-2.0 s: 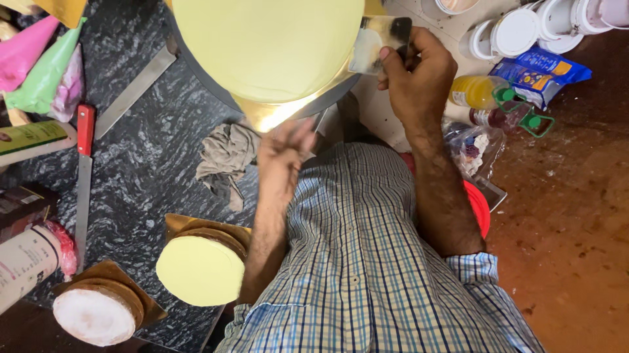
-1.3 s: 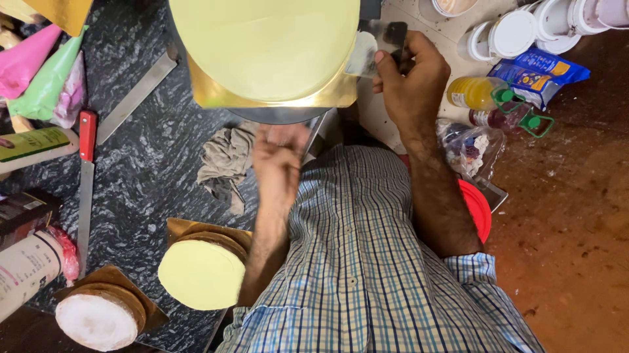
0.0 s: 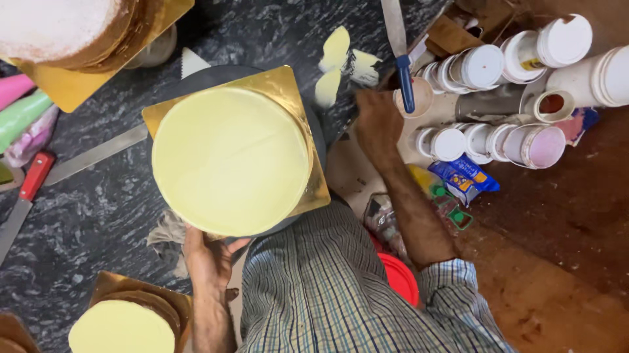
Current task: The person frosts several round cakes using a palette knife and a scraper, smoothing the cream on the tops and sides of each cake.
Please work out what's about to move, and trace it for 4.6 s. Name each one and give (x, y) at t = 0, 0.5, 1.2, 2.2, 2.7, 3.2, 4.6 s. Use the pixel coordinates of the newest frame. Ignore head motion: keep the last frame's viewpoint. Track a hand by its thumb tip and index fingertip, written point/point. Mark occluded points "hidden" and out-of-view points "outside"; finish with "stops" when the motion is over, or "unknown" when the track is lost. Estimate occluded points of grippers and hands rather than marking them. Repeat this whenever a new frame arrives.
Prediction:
fully frosted yellow cake on gold board: (234, 160) (237, 166) (237, 160) (238, 168) (237, 167) (252, 161) (248, 128)
dark round cake turntable: (236, 152) (239, 157) (240, 154) (238, 153) (236, 154) (247, 151) (262, 146)
small flat rectangular scraper: (362, 71) (362, 71) hidden hidden outside hidden (374, 169)
blue-handled palette knife: (398, 41) (393, 33) (350, 108) outside outside outside hidden
left hand: (190, 220)/(210, 203) (199, 226)/(207, 209) (194, 224)/(206, 206) (202, 223)/(212, 207) (195, 224)/(208, 205) (202, 218)/(218, 202) (232, 220)/(208, 183)
right hand: (362, 99)/(357, 89) (395, 86)/(422, 40) (385, 151)/(389, 126) (350, 88)/(305, 84) (308, 17)/(304, 3) unknown

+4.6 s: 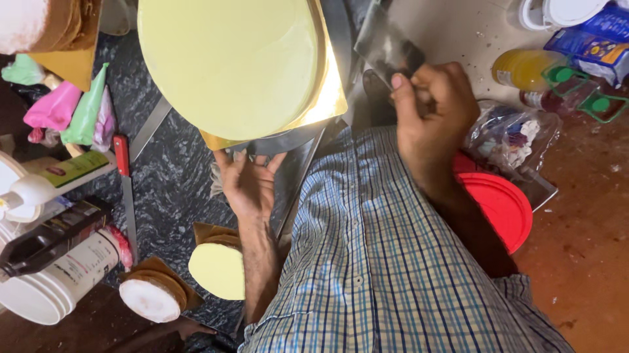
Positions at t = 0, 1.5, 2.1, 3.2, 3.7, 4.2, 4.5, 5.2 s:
fully frosted yellow cake on gold board: (232, 49) (259, 21) (256, 22) (254, 27) stops
dark round cake turntable: (258, 67) (285, 48) (283, 45) (277, 45) (274, 43) stops
small flat rectangular scraper: (385, 44) (415, 40) (404, 55) (383, 45) (377, 46) (383, 43) (406, 21) (391, 41)
left hand: (246, 158)/(218, 125) (290, 155)/(278, 123) (288, 155)/(275, 122) (292, 157)/(272, 127) (288, 154)/(270, 122) (287, 157)/(268, 123) stops
right hand: (396, 77)/(408, 77) (406, 65)/(414, 59) (404, 63)/(410, 56) (400, 65)/(398, 64) (391, 64)/(393, 58) (390, 62)/(392, 58) (396, 57)/(400, 50) (386, 63)/(394, 53)

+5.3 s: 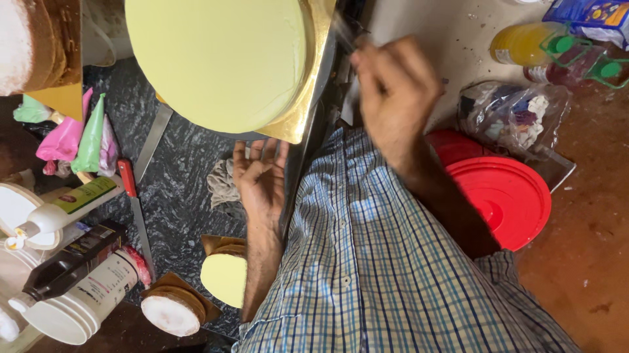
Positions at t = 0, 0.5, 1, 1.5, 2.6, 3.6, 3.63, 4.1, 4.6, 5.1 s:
fully frosted yellow cake on gold board: (218, 39) (216, 35) (213, 34) (211, 33) (208, 31) (208, 29) (209, 29) (204, 33) (202, 31) (234, 6)
dark round cake turntable: (240, 54) (238, 52) (237, 53) (236, 53) (234, 52) (236, 52) (235, 51) (232, 53) (232, 45) (235, 20)
small flat rectangular scraper: (348, 34) (340, 39) (339, 44) (331, 49) (353, 18) (358, 22) (362, 21) (352, 20) outside outside
left hand: (269, 161)/(246, 129) (269, 160)/(247, 125) (268, 161)/(246, 127) (270, 162)/(248, 131) (269, 160)/(247, 126) (269, 161)/(246, 127) (268, 161)/(246, 127) (267, 161)/(244, 128) (258, 159)/(234, 126) (252, 175)/(216, 170)
right hand: (356, 48)/(359, 42) (361, 51)/(365, 42) (358, 47)/(362, 39) (358, 49)/(360, 44) (351, 48)/(357, 38) (356, 47)/(360, 48) (364, 45)/(369, 42) (347, 49)/(351, 42) (378, 16)/(386, 11) outside

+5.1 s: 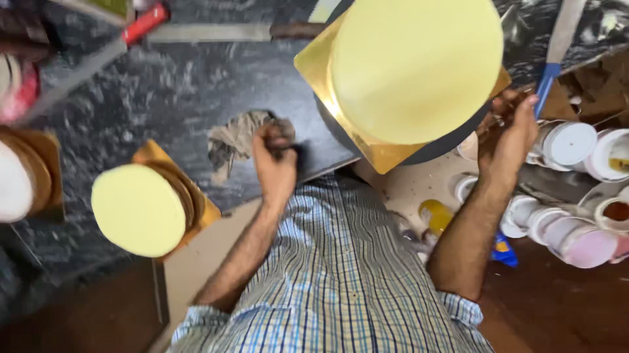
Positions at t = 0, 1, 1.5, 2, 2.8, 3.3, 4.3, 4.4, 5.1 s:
fully frosted yellow cake on gold board: (413, 61) (427, 108) (380, 109) (128, 168) (157, 188) stops
yellow-topped brown layer cake on gold board: (142, 209) (121, 213) (81, 248) outside (254, 119) (388, 78) (286, 114) (289, 113) (295, 104)
blue-handled palette knife: (558, 47) (558, 47) (558, 47) (558, 47) (558, 47) (558, 47) (558, 47) (558, 47) outside
left hand: (291, 154)/(272, 122) (142, 261)/(169, 242) (111, 290)/(115, 264) (35, 320)/(35, 292) (194, 175)/(214, 149) (326, 141)/(347, 125) (253, 184)/(270, 155) (251, 187)/(265, 157) (272, 176)/(270, 171)
right hand: (533, 98)/(510, 100) (492, 169)/(481, 152) (408, 187)/(413, 171) (210, 187)/(205, 178) (409, 199)/(409, 185) (499, 71)/(543, 34) (437, 97)/(453, 75) (493, 85)/(528, 60) outside

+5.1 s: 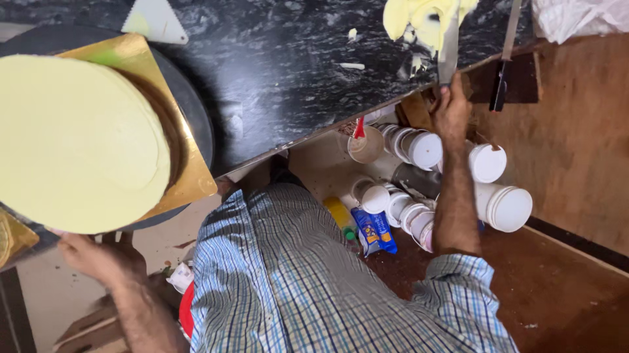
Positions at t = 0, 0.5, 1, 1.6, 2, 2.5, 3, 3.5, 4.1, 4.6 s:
yellow-topped brown layer cake on gold board: (74, 143) (87, 132) (109, 131) (133, 157) (134, 164) (136, 146) (120, 140) (126, 148) (126, 170) (157, 101)
dark round cake turntable: (108, 127) (101, 144) (118, 143) (143, 163) (152, 171) (143, 158) (136, 148) (144, 153) (154, 170) (159, 127)
blue-handled palette knife: (449, 54) (333, 103) (307, 92) (394, 95) (364, 96) (336, 110) (245, 129) (254, 130) (391, 91) (346, 137)
left hand: (58, 226)/(74, 212) (60, 229)/(81, 211) (58, 224)/(80, 205) (50, 243)/(80, 215) (38, 293)/(51, 242) (183, 212)/(74, 223) (148, 203)/(28, 186) (152, 209)/(39, 202) (131, 227)/(133, 209) (96, 221)/(110, 199)
right hand: (443, 88)/(453, 72) (351, 152)/(346, 141) (317, 152)/(317, 131) (379, 158)/(385, 136) (357, 151)/(359, 137) (304, 167)/(318, 142) (215, 154)/(235, 135) (243, 146)/(250, 140) (414, 126)/(410, 109) (372, 180)/(364, 151)

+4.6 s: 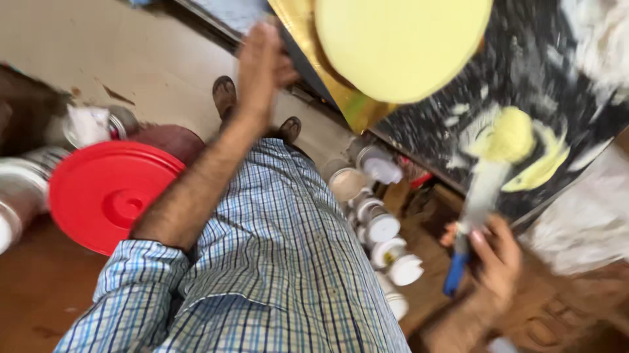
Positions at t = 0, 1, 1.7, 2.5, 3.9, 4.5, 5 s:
yellow-topped brown layer cake on gold board: (403, 24) (439, 5) outside outside (337, 39) (374, 32) outside
dark round cake turntable: (369, 34) outside outside outside (342, 60) (362, 48) outside
blue-handled palette knife: (484, 191) outside outside (538, 175) (456, 171) (474, 209) outside
left hand: (273, 32)/(275, 26) (336, 72)/(332, 50) (329, 50)/(325, 25) (316, 78)/outside (389, 156)/(400, 142) (270, 50)/(281, 42) outside
right hand: (474, 231)/(480, 209) outside outside (531, 243)/(545, 209) (453, 201)/(466, 183) (471, 232)/(478, 211) outside

